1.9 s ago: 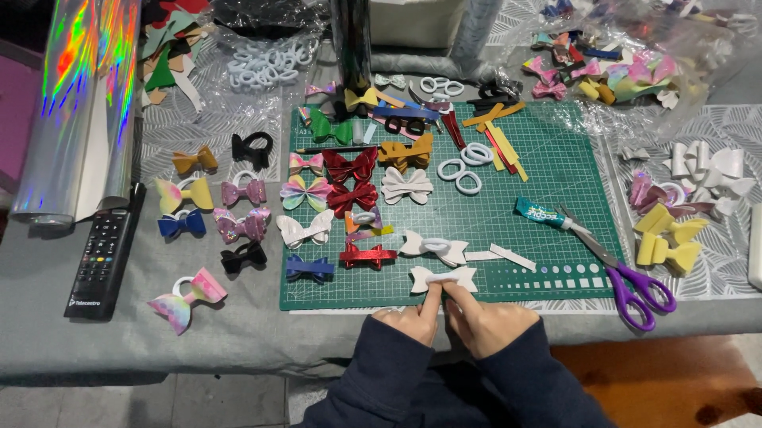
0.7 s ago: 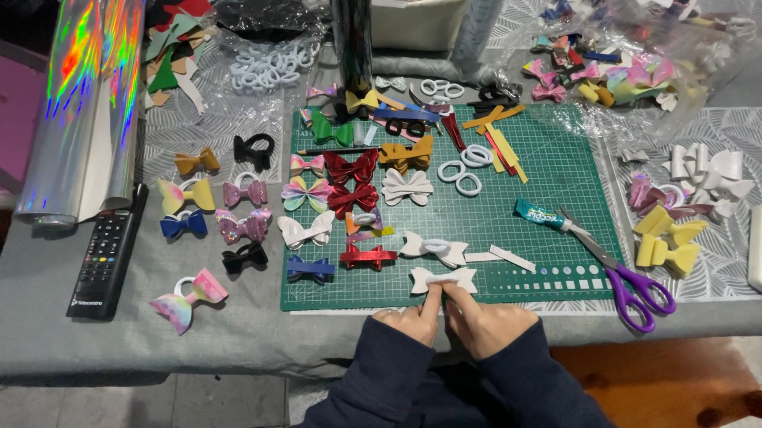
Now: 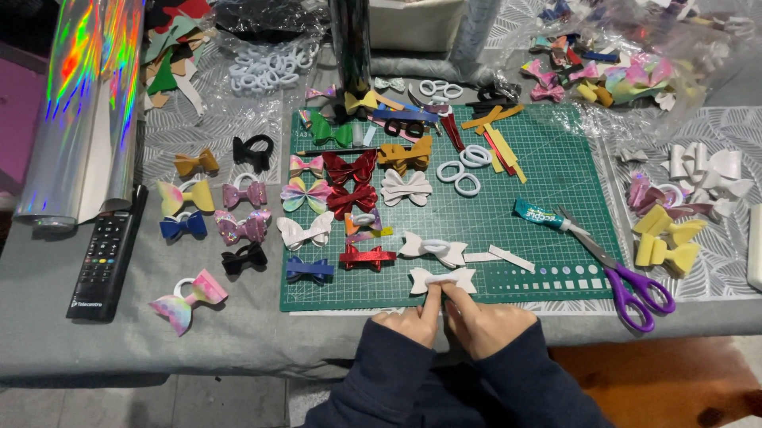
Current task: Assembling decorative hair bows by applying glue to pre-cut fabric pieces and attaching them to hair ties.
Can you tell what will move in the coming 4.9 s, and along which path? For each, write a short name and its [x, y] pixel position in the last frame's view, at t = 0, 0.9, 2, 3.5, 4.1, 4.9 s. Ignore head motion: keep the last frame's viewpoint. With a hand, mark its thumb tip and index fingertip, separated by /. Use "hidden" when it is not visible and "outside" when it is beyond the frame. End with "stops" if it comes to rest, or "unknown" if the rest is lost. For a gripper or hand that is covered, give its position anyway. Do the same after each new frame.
white fabric strip: [512, 258] [512, 258] [512, 258] [510, 264] [469, 299] [452, 329]
left hand: [423, 310]/[430, 281] [412, 305]/[430, 278] [415, 312]/[433, 282] [422, 321]/[435, 289] [463, 327]/[466, 301] [444, 311]/[453, 304]
right hand: [450, 312]/[448, 280] [462, 309]/[459, 283] [461, 307]/[455, 283] [523, 278]/[525, 256] [485, 312]/[482, 299] [531, 232]/[539, 216]

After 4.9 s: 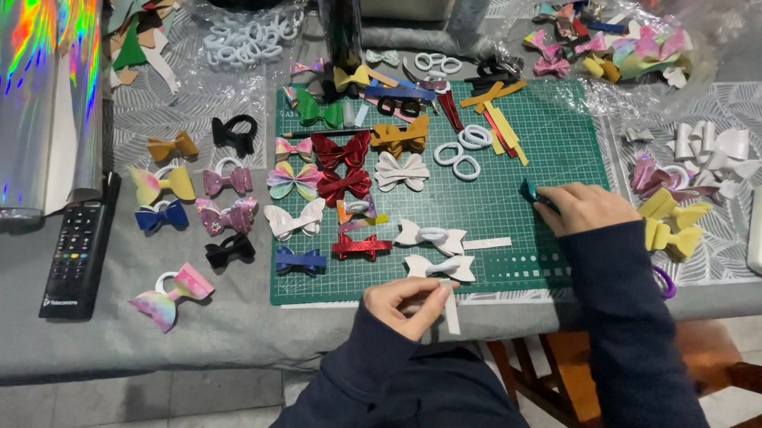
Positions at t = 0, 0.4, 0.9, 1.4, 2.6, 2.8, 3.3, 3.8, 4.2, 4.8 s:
white fabric strip: [451, 311] [455, 307] [447, 305] [444, 305] [443, 309] [444, 309] [443, 308] [436, 293] [448, 320] [483, 254]
teal glue tube: [536, 195] [562, 219] [500, 278] [494, 294] [494, 298] [495, 298] [496, 298] [529, 221] stops
left hand: [442, 292]/[451, 284] [443, 292]/[446, 290] [435, 292]/[435, 291] [432, 293]/[433, 290] [433, 294]/[433, 296] [433, 295]/[433, 296] [434, 295]/[433, 295] [433, 298]/[433, 288] [439, 316]/[440, 297] [423, 290]/[413, 269]
right hand: [534, 208]/[542, 190] [560, 218]/[555, 217] [510, 273]/[512, 265] [497, 293]/[498, 284] [490, 295]/[493, 286] [491, 293]/[495, 285] [491, 287]/[497, 281] [512, 229]/[521, 212] [460, 319]/[461, 308] [489, 272]/[488, 254]

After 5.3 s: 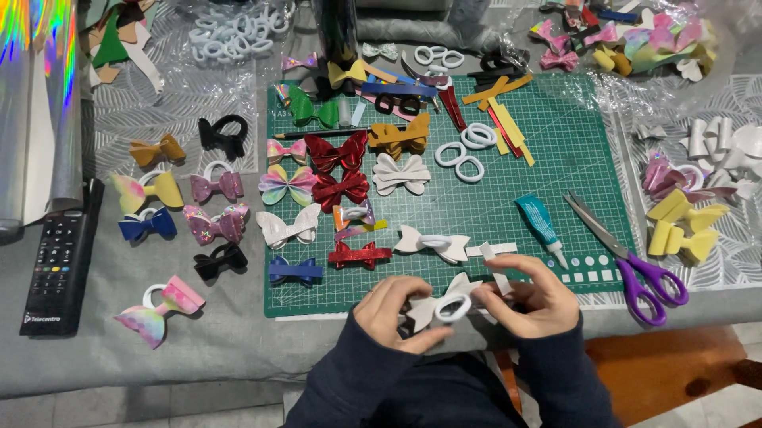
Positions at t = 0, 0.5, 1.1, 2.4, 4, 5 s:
white bow with hair tie: [444, 306] [443, 299] [452, 283] [460, 289] [456, 307] [446, 299]
white fabric strip: [497, 271] [484, 266] [492, 291] [487, 299] [487, 290] [483, 299]
left hand: [442, 321]/[424, 286] [448, 305]/[445, 289] [436, 297]/[451, 275] [448, 302]/[451, 277] [453, 311]/[452, 285] [444, 301]/[441, 277]
right hand: [480, 294]/[492, 259] [479, 293]/[485, 258] [502, 299]/[507, 287] [471, 298]/[491, 291] [471, 302]/[481, 279] unknown

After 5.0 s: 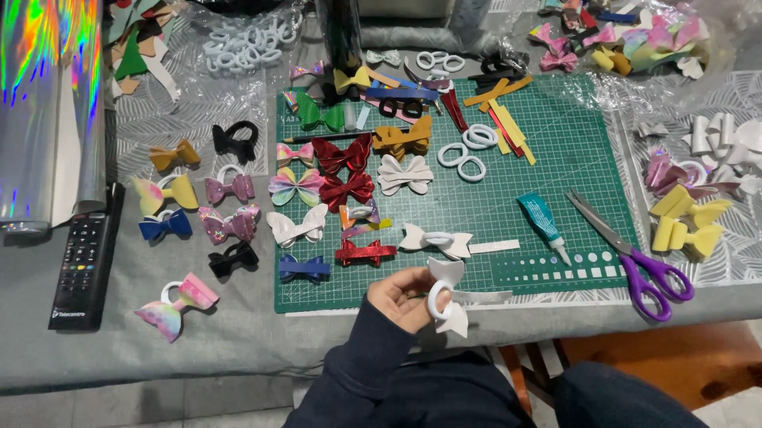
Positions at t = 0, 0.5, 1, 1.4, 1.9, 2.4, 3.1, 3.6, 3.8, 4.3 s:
white bow with hair tie: [446, 298] [451, 300] [449, 297] [448, 301] [459, 308] [473, 329] [482, 377] [471, 371] [471, 369] [477, 339]
white fabric strip: [482, 297] [487, 299] [486, 295] [486, 297] [488, 285] [446, 289] [454, 368] [448, 375] [448, 372] [440, 327]
left hand: [444, 299]/[442, 276] [448, 300]/[446, 277] [445, 298]/[443, 275] [445, 302]/[444, 278] [449, 309]/[451, 288] [462, 318]/[458, 306] [459, 378]/[471, 374] [451, 371]/[452, 356] [458, 360]/[446, 355] [459, 330]/[455, 317]

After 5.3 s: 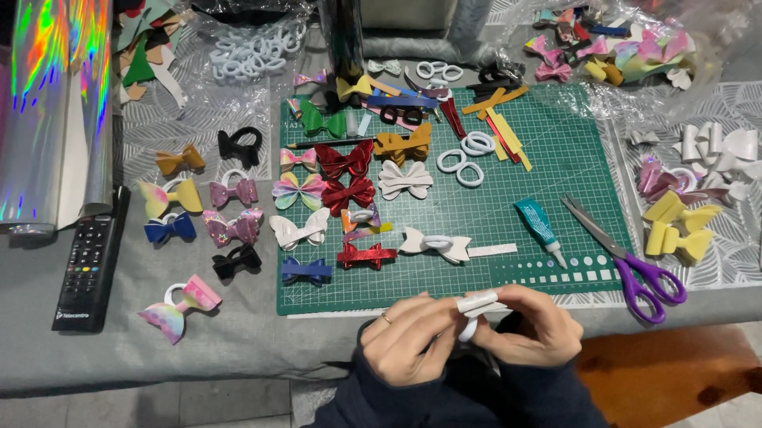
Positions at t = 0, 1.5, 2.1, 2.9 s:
white bow with hair tie: [475, 313] [462, 283] [459, 293] [462, 300]
left hand: [459, 319]/[451, 311] [444, 323]/[459, 288] [460, 303]/[450, 287] [459, 308]/[460, 296]
right hand: [471, 314]/[502, 283] [472, 290]/[494, 271] [475, 297]/[492, 281] [479, 300]/[501, 286]

